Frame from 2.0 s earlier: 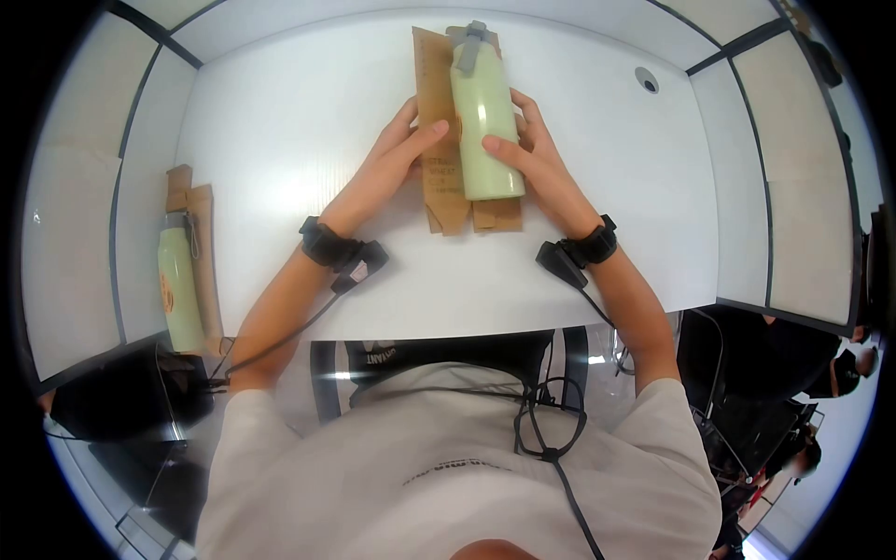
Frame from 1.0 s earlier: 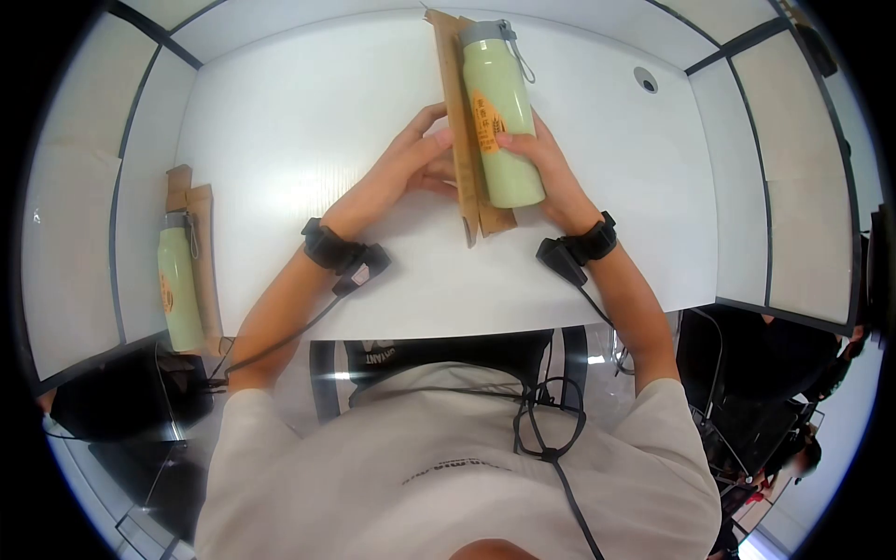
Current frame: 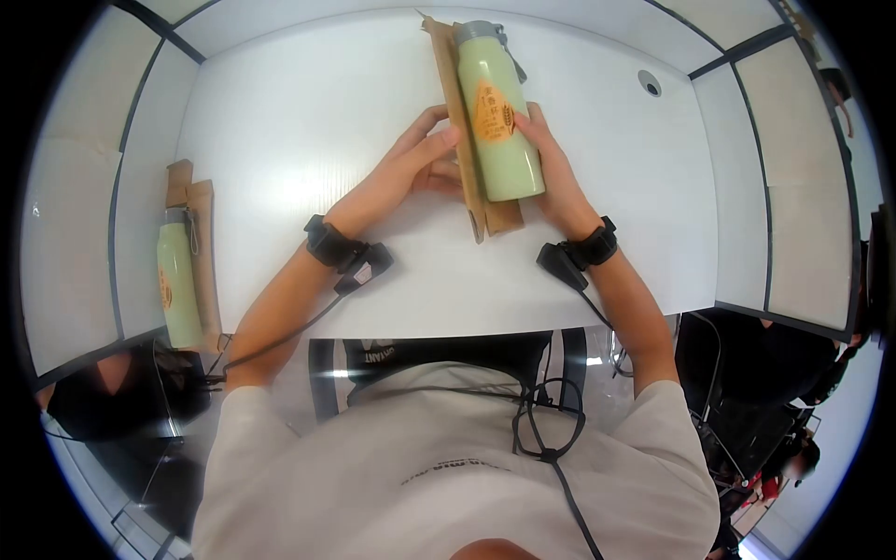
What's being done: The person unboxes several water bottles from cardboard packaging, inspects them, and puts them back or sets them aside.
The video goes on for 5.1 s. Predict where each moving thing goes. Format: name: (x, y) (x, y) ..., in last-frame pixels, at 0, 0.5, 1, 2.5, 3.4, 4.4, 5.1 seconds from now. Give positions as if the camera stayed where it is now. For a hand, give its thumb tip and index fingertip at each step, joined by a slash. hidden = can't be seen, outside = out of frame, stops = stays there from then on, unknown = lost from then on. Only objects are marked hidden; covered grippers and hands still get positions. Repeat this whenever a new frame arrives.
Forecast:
light green water bottle: (498, 113) (494, 112) (487, 116) (399, 120) (416, 100) (243, 201) (180, 232)
flattened brown cardboard box: (465, 133) (464, 133) (461, 132) (421, 139) (431, 132) (269, 203) (202, 228)
left hand: (454, 122)/(466, 111) (448, 115)/(463, 115) (447, 116)/(459, 110) (397, 115)/(365, 60) (438, 156)/(436, 59) (279, 246)/(236, 162) (210, 263)/(174, 203)
right hand: (518, 107)/(501, 118) (525, 105)/(509, 73) (499, 129)/(512, 72) (468, 158)/(465, 130) (471, 159)/(478, 118) (465, 162)/(464, 136) (463, 161)/(464, 135)

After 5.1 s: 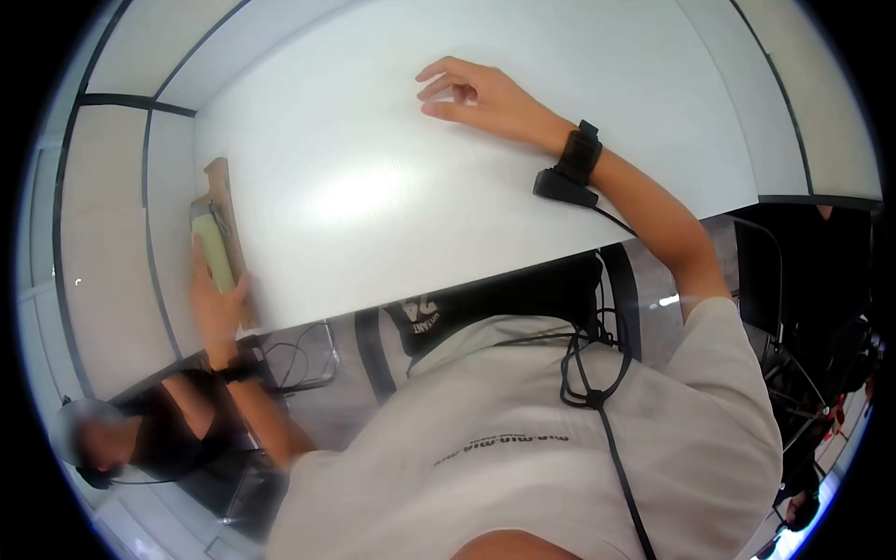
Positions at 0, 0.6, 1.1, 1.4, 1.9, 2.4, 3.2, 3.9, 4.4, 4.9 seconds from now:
brown and green cardboard box: hidden hidden hidden hidden hidden (196, 401) (406, 24) (426, 56) (416, 96) (417, 101)
left hand: (243, 272)/(200, 232) (182, 374)/(182, 369) (192, 341)/(180, 336) (188, 335)/(180, 334) (187, 336)/(178, 336) (220, 379)/(202, 394) (456, 74)/(409, 32) (383, 65)/(372, 38) (332, 55)/(376, 41) (334, 59)/(371, 48)
right hand: (427, 109)/(425, 87) (426, 108)/(422, 80) (424, 109)/(422, 81) (423, 108)/(421, 81) (425, 107)/(421, 80) (425, 105)/(424, 81) (440, 74)/(440, 43) (438, 89)/(443, 46) (431, 97)/(431, 81) (430, 100)/(433, 91)

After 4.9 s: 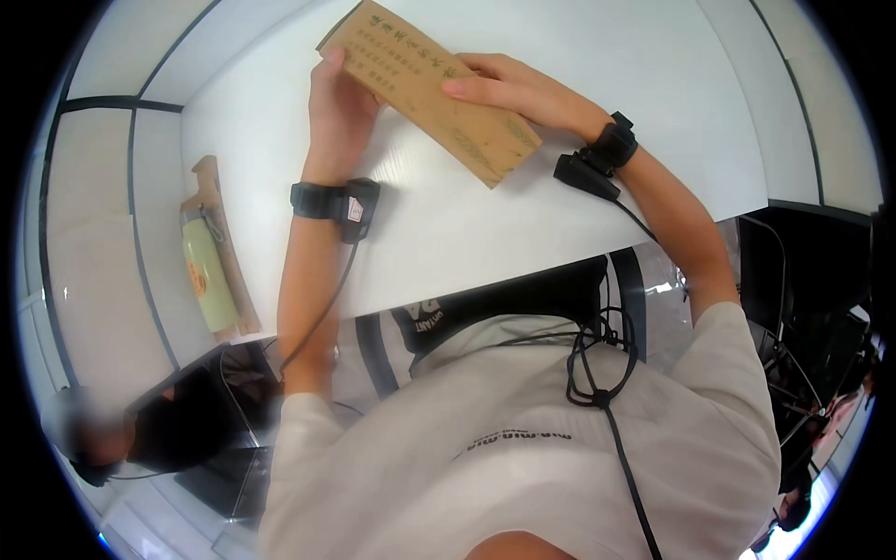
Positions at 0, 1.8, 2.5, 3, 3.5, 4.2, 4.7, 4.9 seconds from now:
brown and green cardboard box: (427, 90) (425, 83) (423, 47) (409, 34) (430, 37) (431, 42) (438, 37) (451, 32)
left hand: (334, 42)/(375, 29) (310, 63)/(356, 41) (348, 49)/(354, 30) (310, 44)/(349, 54) (330, 70)/(326, 16) (322, 55)/(340, 23) (329, 44)/(361, 49) (348, 47)/(373, 37)
right hand: (446, 90)/(443, 78) (453, 133)/(428, 61) (487, 60)/(438, 6) outside/(472, 0) outside (498, 7)/outside outside outside

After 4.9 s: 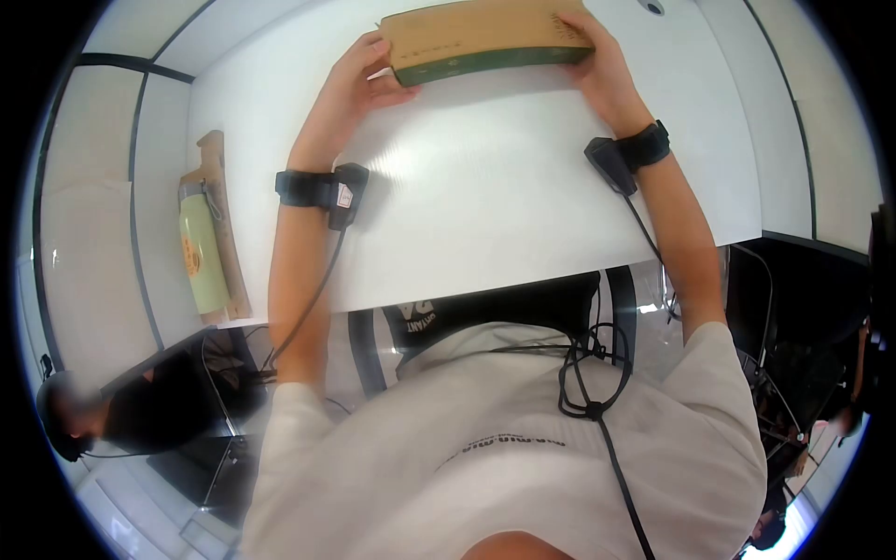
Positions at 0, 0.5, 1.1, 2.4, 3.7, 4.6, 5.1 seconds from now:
brown and green cardboard box: (483, 38) (496, 41) (493, 28) (415, 63) (441, 75) (447, 73) (436, 37)
left hand: (381, 38)/(404, 32) (415, 65)/(418, 38) (366, 48)/(402, 21) (377, 16)/(412, 26) (372, 17)/(412, 22) (369, 19)/(402, 20) (419, 86)/(365, 6)
right hand: (571, 3)/outside outside outside/(568, 7) (481, 90)/(467, 70) (503, 62)/(454, 96) (511, 64)/(461, 95) (483, 100)/(483, 24)

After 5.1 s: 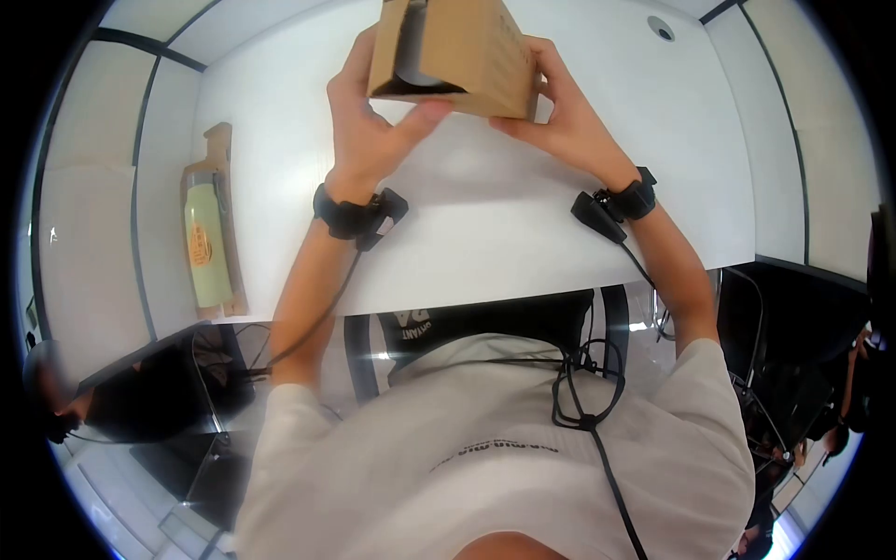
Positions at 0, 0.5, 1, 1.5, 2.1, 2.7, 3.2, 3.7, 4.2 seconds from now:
brown and green cardboard box: (459, 53) (474, 47) (461, 50) (465, 53) (523, 59) (515, 64) (526, 65) stops
left hand: (443, 102)/(393, 16) (376, 44)/(382, 29) (332, 29)/outside (423, 51)/outside (470, 94)/(474, 24) (487, 113)/(484, 50) (479, 106)/(494, 44) (463, 76)/(471, 56) (494, 94)/(469, 60)
right hand: (496, 117)/(503, 44) (500, 99)/(516, 32) (502, 102)/(516, 34) (497, 112)/(514, 42) (550, 43)/(503, 48) (538, 53)/(485, 52) (549, 43)/(497, 49) (554, 40)/(505, 46) (531, 54)/(485, 59)

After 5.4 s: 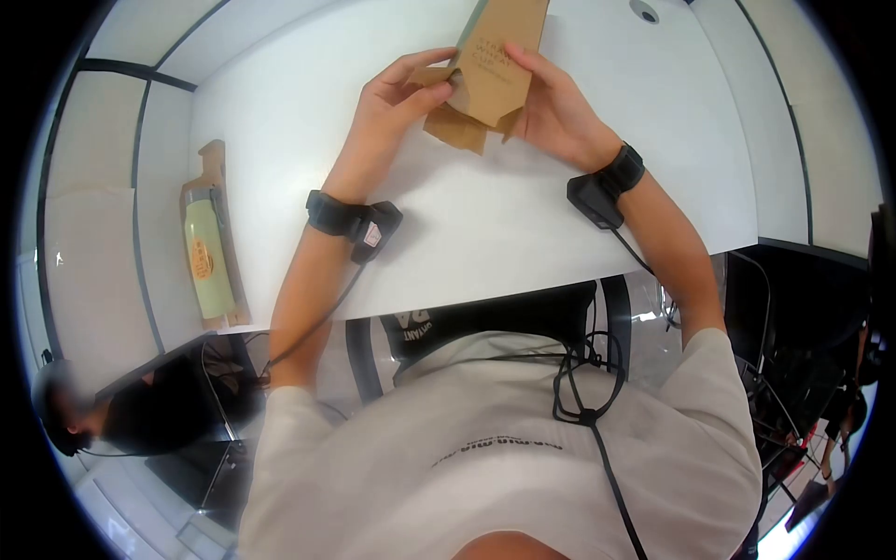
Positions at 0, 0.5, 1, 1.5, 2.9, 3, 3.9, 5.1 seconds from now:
brown and green cardboard box: (498, 59) (566, 33) (525, 34) (523, 33) (529, 56) (541, 50) (513, 103) (482, 87)
cream white water bottle: hidden (525, 45) hidden hidden (488, 153) (484, 135) (459, 84) (419, 61)
left hand: (446, 80)/(452, 48) (429, 107)/(442, 57) (437, 75)/(437, 59) (463, 92)/(450, 58) (494, 146)/(511, 135) (477, 136)/(504, 136) (462, 104)/(457, 72) (396, 56)/(431, 62)
right hand: (516, 35)/(469, 49) (503, 70)/(523, 17) (487, 74)/(510, 21) (533, 24)/(491, 27) (566, 11)/(529, 11) (584, 9)/(550, 4) (499, 70)/(479, 68) (528, 34)/(473, 49)

